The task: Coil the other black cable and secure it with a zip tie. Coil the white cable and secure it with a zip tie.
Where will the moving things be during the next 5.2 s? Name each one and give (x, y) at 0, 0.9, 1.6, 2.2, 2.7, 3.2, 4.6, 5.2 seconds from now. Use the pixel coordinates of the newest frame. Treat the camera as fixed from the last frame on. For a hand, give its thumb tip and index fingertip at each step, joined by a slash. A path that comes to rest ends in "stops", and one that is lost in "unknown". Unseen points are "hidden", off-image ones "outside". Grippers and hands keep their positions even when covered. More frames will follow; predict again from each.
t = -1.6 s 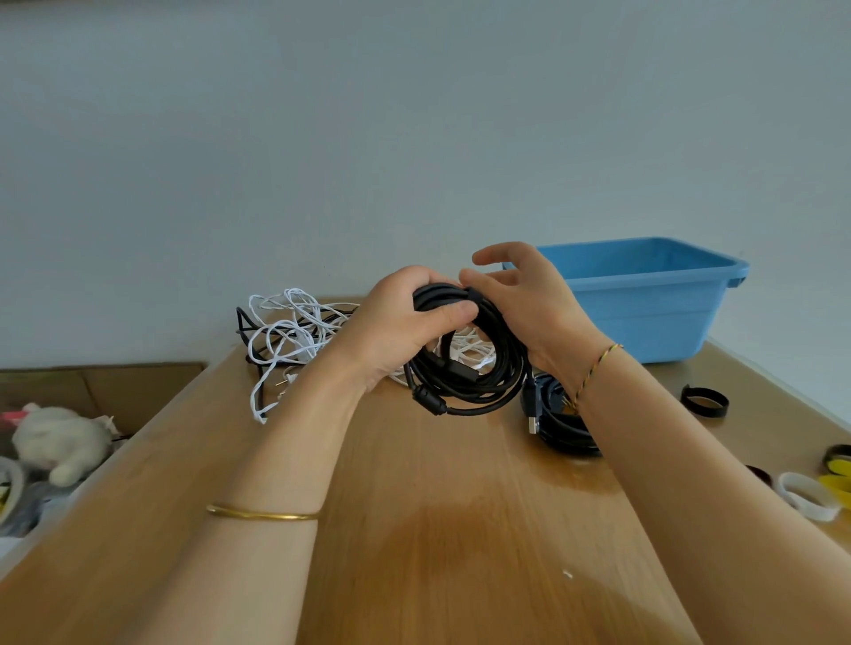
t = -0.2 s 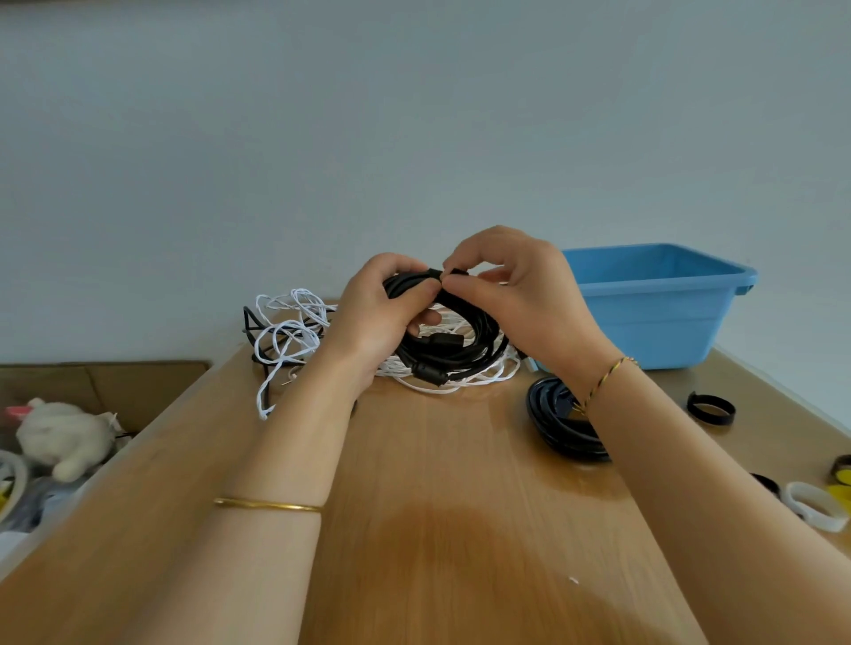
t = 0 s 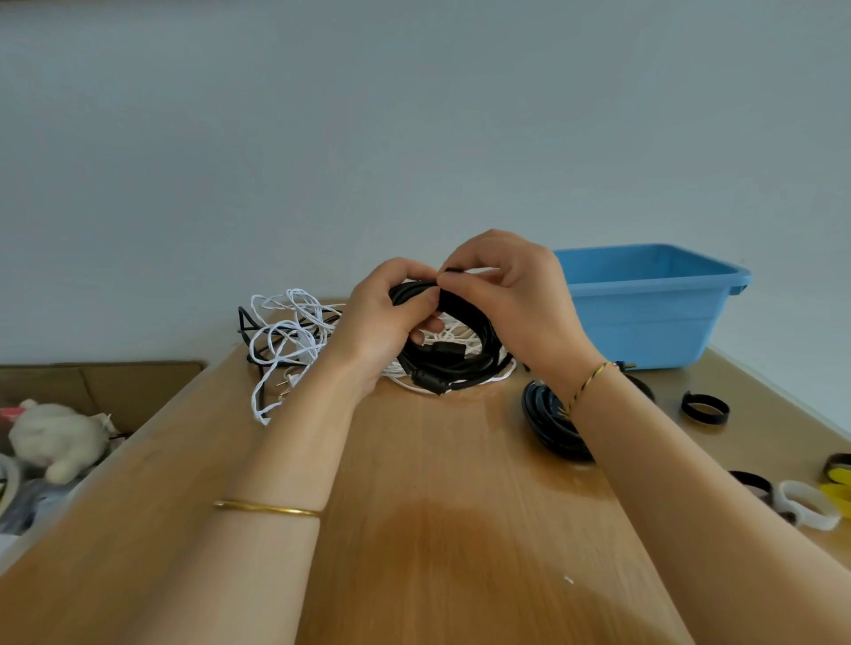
coiled black USB cable: (449, 335) (472, 343) (555, 341) (604, 386) (605, 374) stops
white power cable with plug: (286, 346) (286, 346) (286, 346) (286, 346) (301, 345) (303, 350) (348, 432) (351, 470)
left hand: (435, 292)/(441, 281) (463, 291)/(452, 271) (520, 289)/(507, 281) (373, 372)/(365, 360) (290, 365)/(285, 350) (281, 302)/(291, 314) (244, 358)/(244, 364) (346, 413)/(307, 414)
right hand: (441, 273)/(440, 277) (469, 260)/(469, 277) (543, 274)/(553, 320) (615, 328)/(626, 330) (438, 360)/(426, 364) (424, 345)/(419, 361) (453, 429)/(459, 422) (397, 402)/(396, 415)

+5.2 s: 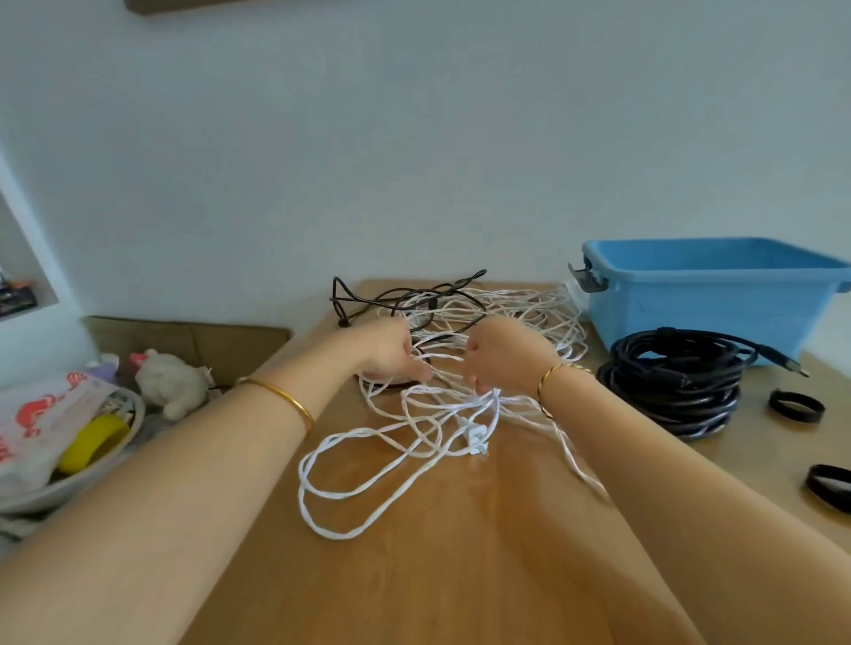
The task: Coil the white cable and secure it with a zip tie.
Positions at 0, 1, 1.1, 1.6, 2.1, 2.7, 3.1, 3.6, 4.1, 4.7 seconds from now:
white power cable with plug: (436, 419) (473, 404) (477, 401) (487, 397) (488, 394) (475, 400) (487, 403) (499, 399) (490, 389) (501, 398)
left hand: (429, 374)/(397, 370) (481, 285)/(493, 299) (460, 274)/(474, 288) (412, 300)/(415, 307) (505, 272)/(511, 303) (430, 221)/(424, 203) (414, 229)/(393, 190) (509, 256)/(526, 292) (481, 218)/(518, 210) (452, 245)/(467, 217)
right hand: (476, 368)/(473, 380) (483, 310)/(477, 312) (499, 318)/(496, 318) (524, 272)/(509, 283) (537, 287)/(535, 267) (470, 335)/(475, 339) (481, 316)/(472, 321) (521, 257)/(527, 251) (497, 291)/(479, 313) (466, 346)/(468, 359)

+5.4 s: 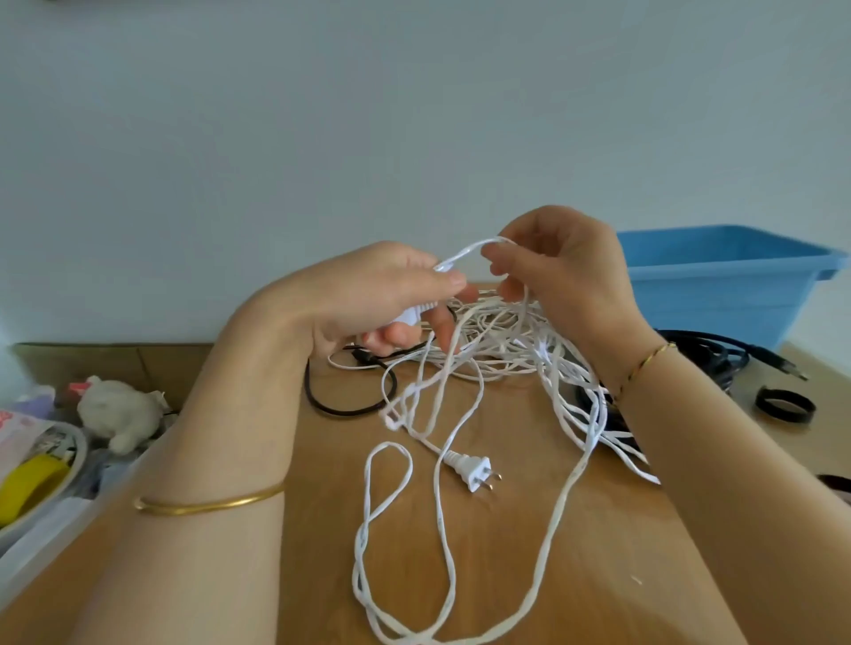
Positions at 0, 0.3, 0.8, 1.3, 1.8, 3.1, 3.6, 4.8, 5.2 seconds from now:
white power cable with plug: (485, 399) (474, 399) (458, 411) (481, 399) (469, 374) (547, 371) (510, 412) (522, 391) (505, 394)
left hand: (461, 278)/(463, 306) (430, 282)/(443, 307) (387, 188)/(433, 196) (420, 244)/(429, 184) (402, 203)/(396, 182) (511, 267)/(498, 296) (388, 221)/(392, 211) (433, 202)/(494, 206) (369, 201)/(404, 205)
right hand: (488, 246)/(499, 253) (464, 274)/(469, 280) (410, 373)/(410, 369) (441, 334)/(443, 335) (464, 281)/(452, 267) (555, 201)/(539, 186) (462, 378)/(453, 371) (483, 308)/(488, 327) (456, 328)/(455, 332)

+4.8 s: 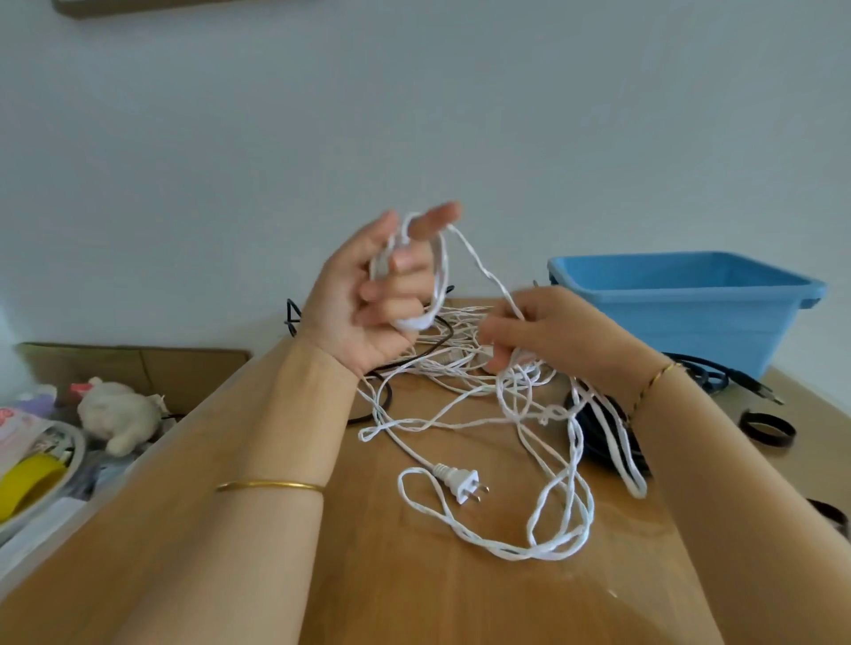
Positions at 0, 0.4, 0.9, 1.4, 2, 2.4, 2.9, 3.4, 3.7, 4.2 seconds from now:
white power cable with plug: (508, 406) (493, 408) (486, 437) (483, 402) (480, 391) (469, 382) (475, 378) (464, 399) (459, 415) (457, 407)
left hand: (428, 225)/(485, 231) (370, 221)/(403, 224) (360, 230)/(375, 226) (490, 293)/(469, 310) (452, 258)/(471, 293) (347, 221)/(385, 236) (392, 204)/(433, 227) (407, 206)/(469, 209) (383, 200)/(408, 197) (423, 261)/(422, 256)
right hand: (475, 325)/(479, 343) (448, 343)/(447, 346) (427, 375)/(425, 386) (514, 297)/(487, 286) (485, 316)/(487, 319) (517, 332)/(510, 340) (470, 280)/(449, 291) (454, 298)/(440, 325) (419, 361)/(419, 373) (451, 356)/(422, 333)

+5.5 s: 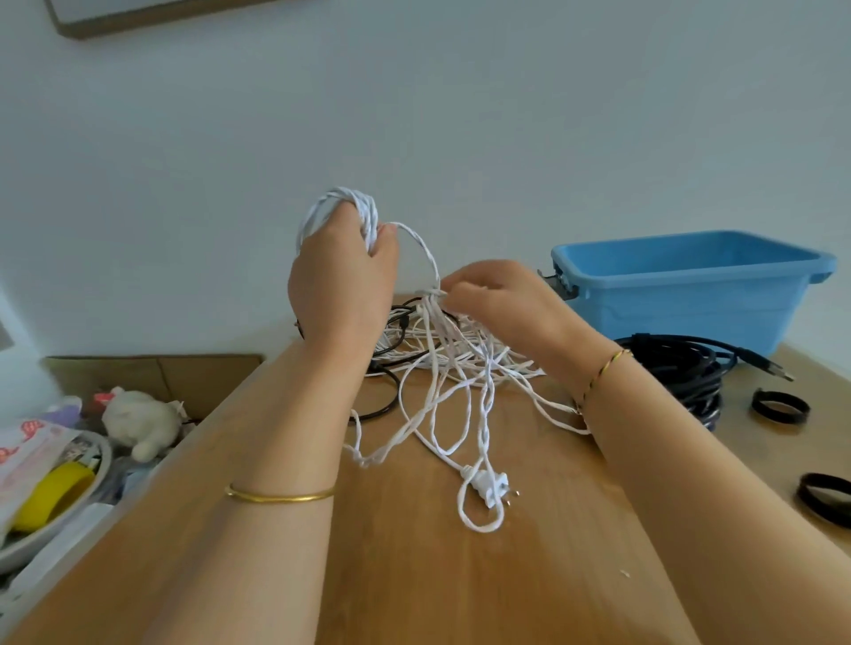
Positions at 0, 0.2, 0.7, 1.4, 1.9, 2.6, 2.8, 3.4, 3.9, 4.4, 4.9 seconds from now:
white power cable with plug: (441, 352) (450, 357) (475, 333) (411, 337) (474, 342) (457, 351) (450, 354) (465, 360) (481, 365) (484, 388) (486, 398)
left hand: (371, 218)/(358, 253) (401, 216)/(388, 247) (419, 250)/(421, 266) (286, 220)/(289, 228) (452, 261)/(448, 289) (405, 215)/(447, 209) (374, 214)/(416, 202) (419, 225)/(422, 232) (440, 254)/(423, 260) (394, 220)/(392, 223) (386, 193)/(414, 200)
right hand: (434, 296)/(433, 299) (433, 321)/(439, 313) (494, 253)/(501, 253) (496, 367)/(479, 362) (483, 244)/(469, 252) (474, 304)/(434, 291) (460, 293)/(436, 287) (474, 260)/(472, 282) (498, 271)/(483, 290) (496, 337)/(477, 339) (468, 278)/(458, 292)

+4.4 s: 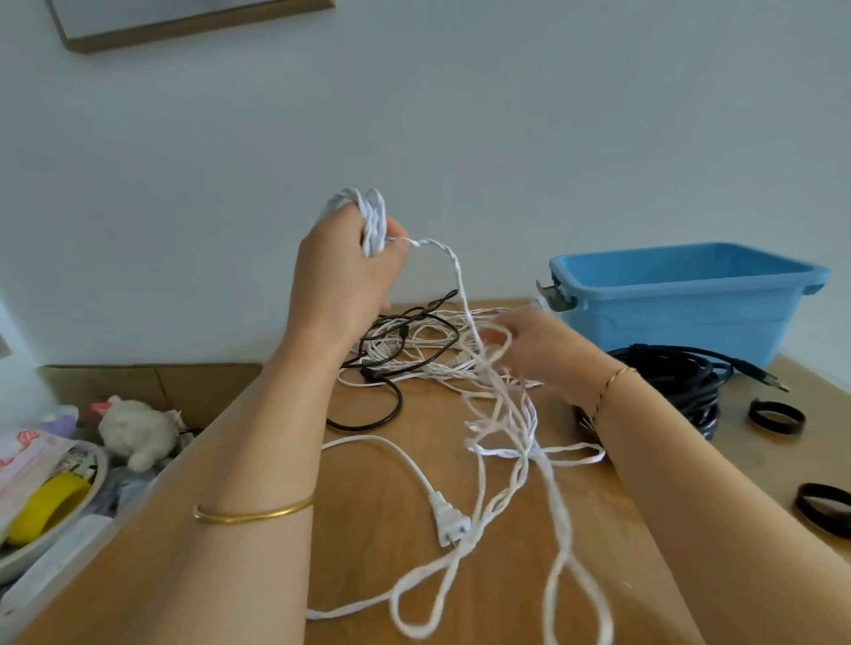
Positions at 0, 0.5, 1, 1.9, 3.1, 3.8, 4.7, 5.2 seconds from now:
white power cable with plug: (485, 399) (487, 409) (486, 429) (488, 418) (484, 416) (471, 427) (476, 406) (468, 420)
left hand: (396, 233)/(395, 237) (389, 207)/(417, 214) (353, 224)/(359, 211) (377, 219)/(438, 231) (433, 254)/(490, 287) (407, 271)/(405, 287) (298, 246)/(300, 246) (395, 288)/(394, 299)
right hand: (496, 347)/(478, 349) (469, 290)/(459, 303) (438, 385)/(429, 399) (496, 310)/(473, 295) (472, 262)/(471, 295) (419, 360)/(417, 368) (502, 385)/(496, 394) (543, 254)/(525, 242)

